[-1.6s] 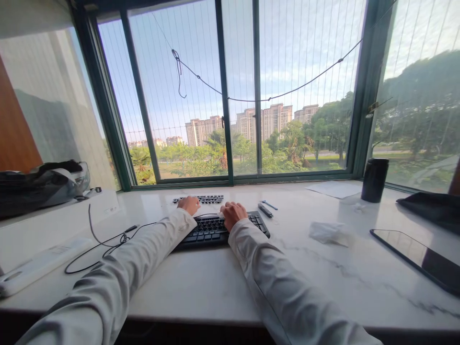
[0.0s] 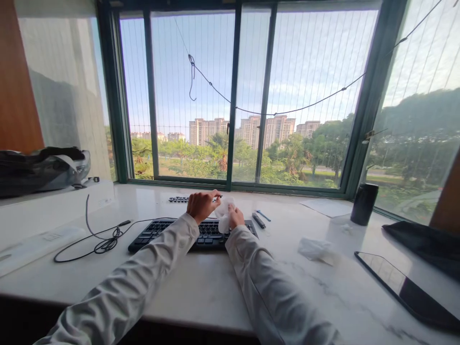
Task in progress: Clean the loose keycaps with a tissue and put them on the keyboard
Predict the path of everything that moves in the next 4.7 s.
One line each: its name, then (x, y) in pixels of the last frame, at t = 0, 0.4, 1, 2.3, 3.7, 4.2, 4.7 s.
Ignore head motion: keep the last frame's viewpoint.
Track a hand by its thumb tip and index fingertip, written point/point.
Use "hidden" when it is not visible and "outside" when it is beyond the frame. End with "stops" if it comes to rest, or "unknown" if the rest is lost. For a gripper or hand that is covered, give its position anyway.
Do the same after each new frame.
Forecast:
white tissue: (224, 215) hidden hidden hidden (220, 223) stops
black keycap: (218, 197) (220, 206) hidden hidden hidden (220, 209) hidden
left hand: (219, 199)/(219, 196) (219, 210)/(219, 207) (221, 214)/(221, 210) (221, 215)/(220, 208) (222, 219)/(221, 209) (222, 213)/(221, 202) (222, 212)/(221, 203)

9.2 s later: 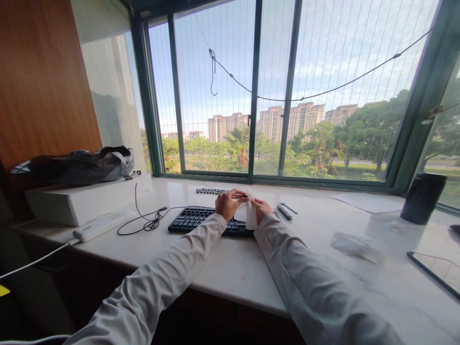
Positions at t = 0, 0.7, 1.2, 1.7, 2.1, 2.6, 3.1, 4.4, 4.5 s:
white tissue: (250, 212) (247, 213) (248, 213) (248, 215) (248, 217) (243, 218) (241, 221) hidden hidden
black keycap: (245, 196) (245, 197) (245, 196) (242, 199) (241, 200) (223, 207) (222, 217) stops
left hand: (249, 198)/(246, 194) (246, 199)/(246, 194) (245, 198)/(244, 193) (241, 201)/(245, 197) (242, 202)/(244, 195) (225, 209)/(227, 204) (220, 220)/(224, 216) stops

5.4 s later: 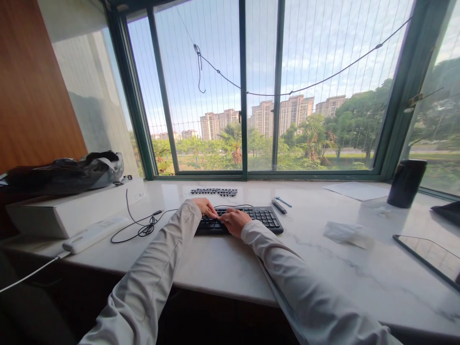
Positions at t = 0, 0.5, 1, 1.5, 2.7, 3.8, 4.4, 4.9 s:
right hand: (223, 221)/(218, 220) (223, 221)/(217, 221) (223, 221)/(217, 223) (223, 224)/(218, 225) (219, 217)/(220, 222) (219, 216)/(219, 219) (217, 217)/(217, 219) (244, 209)/(238, 196)

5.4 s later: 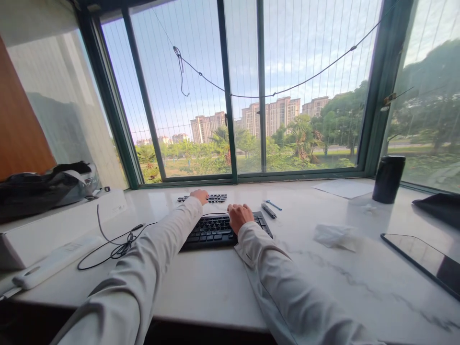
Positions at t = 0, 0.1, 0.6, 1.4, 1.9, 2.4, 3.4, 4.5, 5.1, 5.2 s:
white tissue: hidden hidden hidden hidden (238, 210) (240, 214) (230, 218) (229, 221) stops
black keycap: hidden hidden hidden (214, 183) (221, 207) (221, 207) (219, 209) (220, 205) hidden hidden
left hand: (209, 203)/(208, 199) (210, 204)/(210, 197) (210, 202)/(210, 200) (216, 187)/(213, 185) (222, 210)/(222, 207) (221, 211)/(220, 207) (221, 212)/(222, 208) (221, 208)/(221, 206) (221, 214)/(221, 207) (221, 214)/(221, 207)
right hand: (234, 213)/(230, 213) (232, 214)/(229, 213) (229, 213)/(228, 214) (236, 207)/(233, 206) (244, 201)/(240, 197) (237, 200)/(239, 201) (223, 202)/(226, 201) (226, 202)/(228, 203) (221, 206)/(225, 208) (220, 206)/(222, 209)

